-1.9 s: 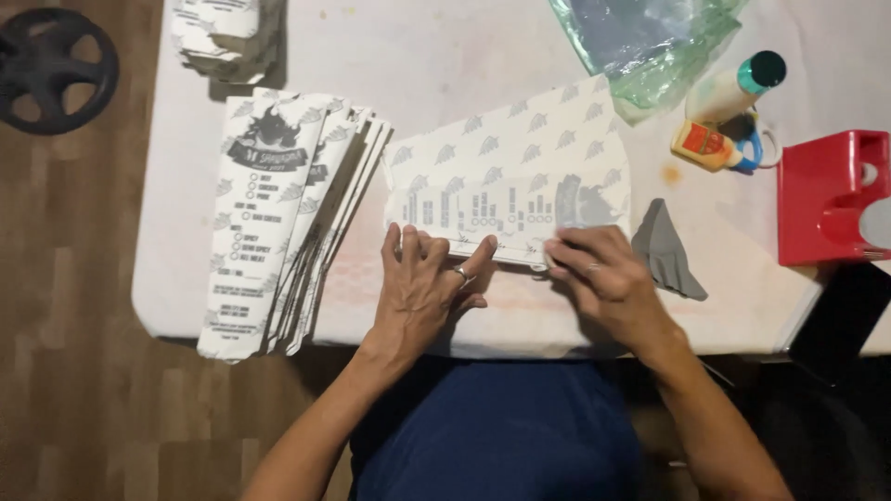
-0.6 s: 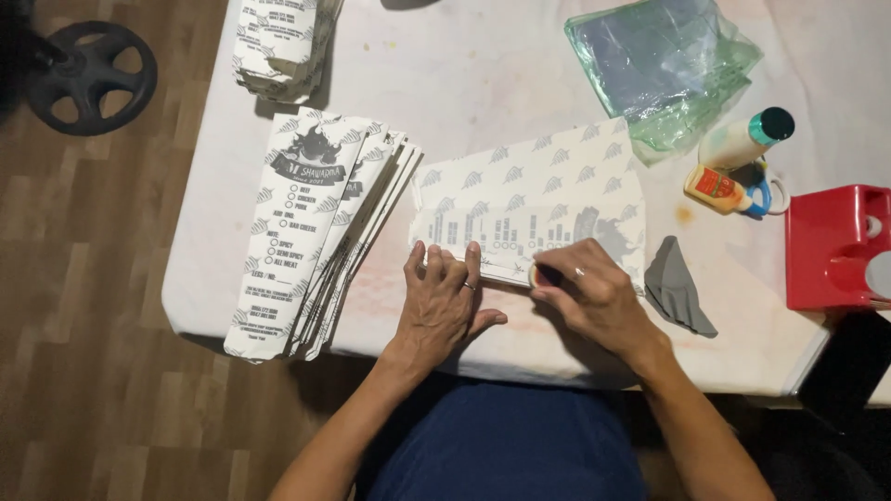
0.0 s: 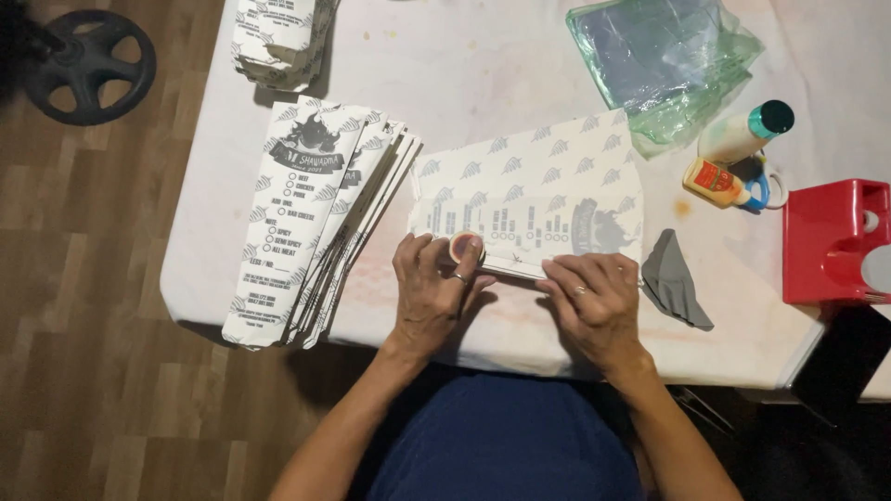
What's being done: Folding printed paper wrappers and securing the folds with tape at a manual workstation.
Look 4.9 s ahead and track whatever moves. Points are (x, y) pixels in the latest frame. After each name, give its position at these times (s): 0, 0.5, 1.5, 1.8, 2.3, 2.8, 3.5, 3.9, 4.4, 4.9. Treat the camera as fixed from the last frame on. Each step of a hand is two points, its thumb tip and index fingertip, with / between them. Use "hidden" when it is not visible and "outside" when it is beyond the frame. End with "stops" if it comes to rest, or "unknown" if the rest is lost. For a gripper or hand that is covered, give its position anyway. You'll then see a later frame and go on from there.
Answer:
small round cap with red centre: (465, 248) hidden hidden (387, 238) stops
printed paper wrapper: (529, 202) (531, 200) (528, 200) (528, 199) (523, 190) (521, 197) (529, 220) (532, 224) stops
left hand: (495, 278)/(478, 242) (447, 242)/(435, 229) (404, 254)/(406, 230) (496, 284)/(502, 268) (523, 284)/(511, 236) (523, 284)/(510, 241) (505, 268)/(503, 246) (465, 226)/(470, 223) (464, 221)/(470, 226) (475, 233)/(481, 233)
right hand: (537, 282)/(545, 267) (545, 278)/(550, 266) (544, 264)/(547, 261) (545, 263)/(546, 262) (546, 231)/(552, 233) (536, 119)/(542, 123) (520, 240)/(525, 244) (524, 245)/(528, 247) (590, 265)/(590, 267) (587, 263)/(590, 265)

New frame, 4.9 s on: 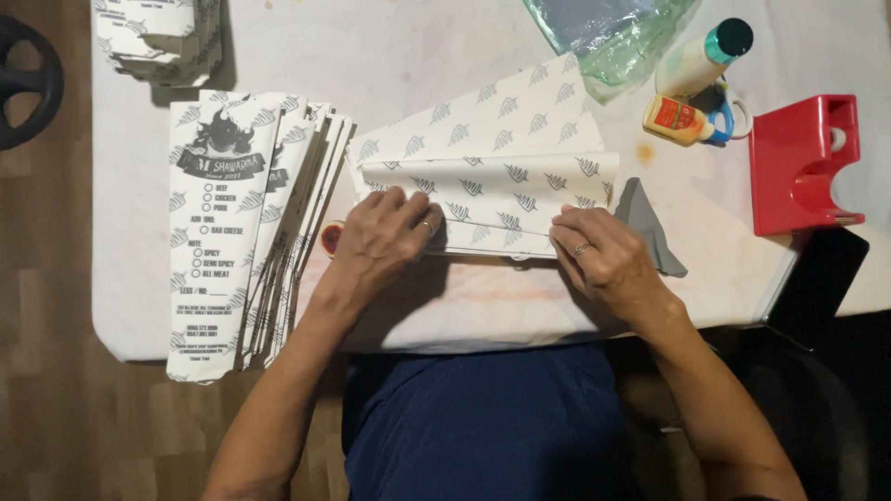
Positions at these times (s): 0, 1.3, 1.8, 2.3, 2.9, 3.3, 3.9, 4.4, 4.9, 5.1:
small round cap with red centre: (333, 238) hidden hidden hidden hidden (658, 168) stops
printed paper wrapper: (487, 202) (482, 204) (499, 201) (485, 204) (491, 204) (494, 202) (235, 222) (244, 222) stops
printed paper wrapper: (494, 129) (494, 129) (494, 129) (494, 129) (494, 129) (494, 129) (494, 129) (494, 129) (494, 129) (487, 170)
left hand: (428, 217)/(435, 216) (483, 263)/(488, 223) (486, 266)/(487, 239) (482, 251)/(491, 215) (493, 263)/(495, 215) (459, 211)/(457, 228) (164, 270)/(171, 253) (282, 289)/(206, 252) (387, 255)/(363, 234) (437, 251)/(432, 234)
right hand: (550, 234)/(554, 234) (442, 185)/(427, 172) (354, 187)/(341, 174) (462, 179)/(447, 164) (608, 163)/(608, 148) (647, 177)/(651, 158) (650, 170)/(661, 156) (525, 252)/(526, 238) stops

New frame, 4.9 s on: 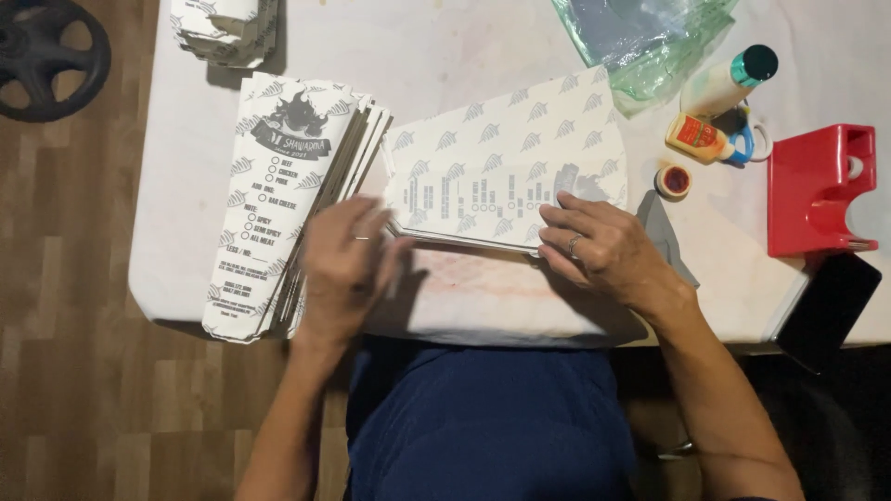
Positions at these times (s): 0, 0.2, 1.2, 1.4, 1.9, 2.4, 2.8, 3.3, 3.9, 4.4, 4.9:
left hand: (409, 236)/(389, 213) (456, 238)/(453, 221) (450, 229)/(450, 219) (452, 227)/(452, 217) (454, 233)/(450, 222) (455, 219)/(451, 220) (417, 217)/(412, 219) (417, 205)/(400, 212) (410, 203)/(411, 210) (446, 238)/(459, 216) (489, 280)/(491, 219)
right hand: (539, 246)/(542, 237) (544, 244)/(541, 236) (543, 241)/(540, 237) (543, 243)/(540, 238) (533, 229)/(535, 226) (485, 232)/(487, 231) (479, 229)/(485, 233) (484, 217)/(485, 212) (491, 221)/(486, 214) (524, 225)/(529, 224) (530, 227)/(547, 224)

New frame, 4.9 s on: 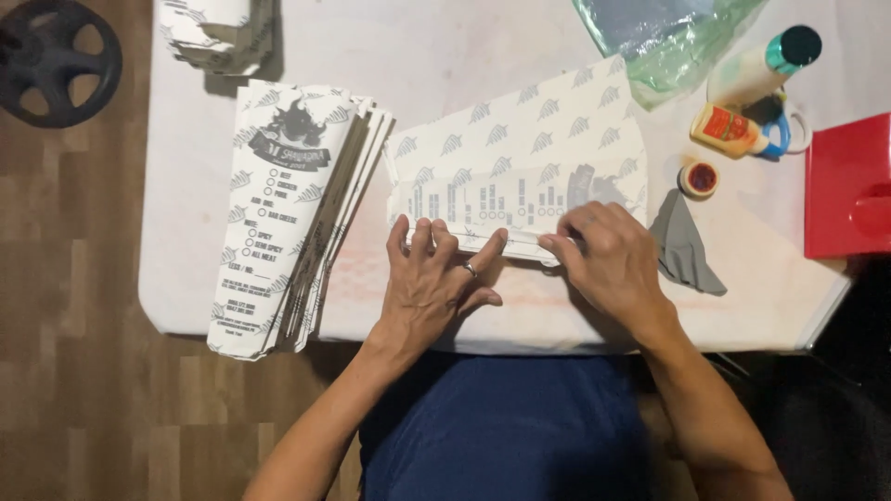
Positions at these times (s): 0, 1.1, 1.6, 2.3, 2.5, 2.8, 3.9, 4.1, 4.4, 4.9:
small round cap with red centre: (697, 180) (704, 179) hidden hidden hidden (461, 236) hidden hidden hidden (368, 237)
printed paper wrapper: (521, 167) (527, 166) (523, 167) (517, 170) (512, 175) (512, 182) (513, 183) (513, 182) (514, 178) (512, 173)
left hand: (501, 296)/(502, 233) (501, 293)/(504, 234) (501, 290)/(498, 235) (500, 283)/(501, 234) (501, 282)/(500, 234) (478, 271)/(446, 217) (423, 233)/(410, 215) (431, 233)/(421, 216) (387, 247)/(376, 228) (482, 271)/(486, 252)
right hand: (544, 239)/(563, 236) (677, 180)/(710, 178) (519, 252)/(514, 243) (609, 253)/(617, 250) (580, 251)/(589, 244) (449, 244)/(448, 208) (507, 257)/(508, 249) (508, 257)/(509, 249) (509, 248)/(511, 247) (507, 234)/(513, 237)

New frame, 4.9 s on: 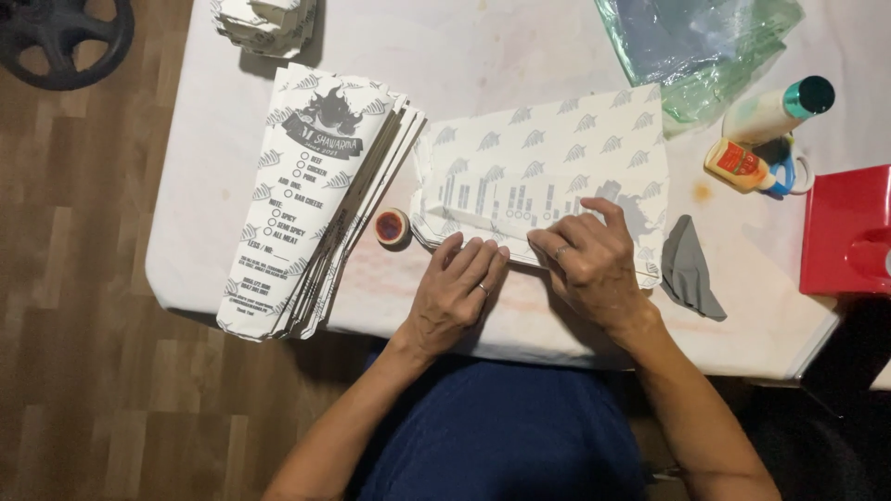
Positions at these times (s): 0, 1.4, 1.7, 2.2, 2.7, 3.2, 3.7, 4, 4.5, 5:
small round cap with red centre: (391, 228) (391, 228) (391, 228) (391, 228) (391, 228) (391, 228) (391, 228) (436, 209) (512, 177) (551, 170)
printed paper wrapper: (543, 178) (548, 200) (550, 206) (552, 207) (553, 208) (551, 211) (552, 206) (549, 215) (550, 206) (545, 202)
left hand: (503, 270)/(510, 252) (526, 261)/(518, 227) (480, 211)/(485, 204) (475, 203)/(480, 205) (482, 209)/(491, 205) (499, 217)/(500, 214) (549, 300)/(553, 217) (538, 264)/(561, 224) (543, 292)/(540, 236) (543, 292)/(552, 218)
right hand: (531, 237)/(536, 240) (531, 224)/(537, 227) (533, 225)/(536, 226) (597, 250)/(600, 251) (600, 248)/(603, 253) (605, 257)/(607, 255) (576, 224)/(582, 224) (378, 236)/(376, 224) (502, 192)/(499, 170) (537, 188)/(539, 166)

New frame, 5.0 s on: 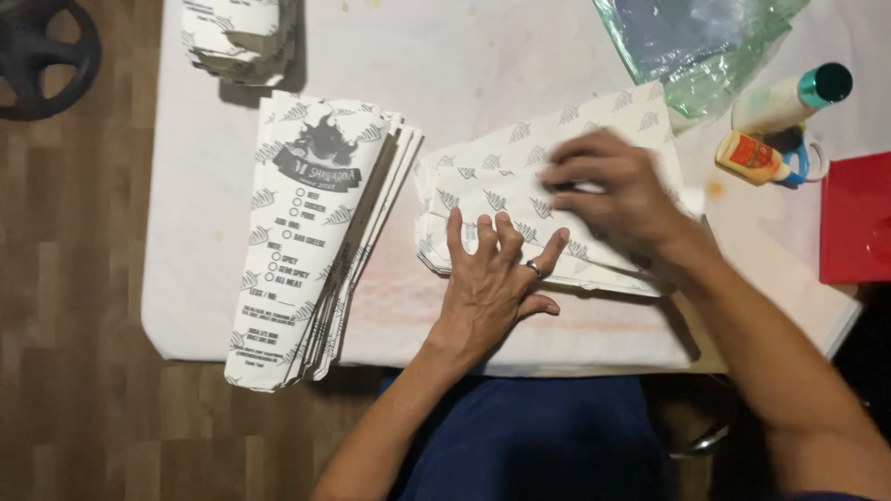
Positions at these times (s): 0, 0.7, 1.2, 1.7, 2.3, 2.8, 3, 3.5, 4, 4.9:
small round cap with red centre: (560, 184) (456, 180) hidden hidden (738, 223) (739, 225) stops
printed paper wrapper: (557, 220) (560, 218) (559, 220) (557, 224) (561, 213) (304, 237) (311, 232) (304, 241) stops
left hand: (561, 311)/(564, 234) (561, 308)/(554, 250) (562, 308)/(566, 232) (554, 264)/(542, 231) (547, 228)/(538, 229) (265, 248)/(251, 246) (345, 274)/(260, 244) (386, 264)/(300, 231) (523, 270)/(523, 261) (516, 271)/(518, 258)
right hand: (547, 204)/(547, 181) (445, 201)/(442, 183) (576, 198)/(580, 176) (565, 188)/(563, 167) (711, 224)/(730, 208) (709, 215)/(731, 196) (624, 268)/(628, 255) (577, 279)/(594, 265) (574, 282)/(585, 262) (581, 277)/(585, 262)

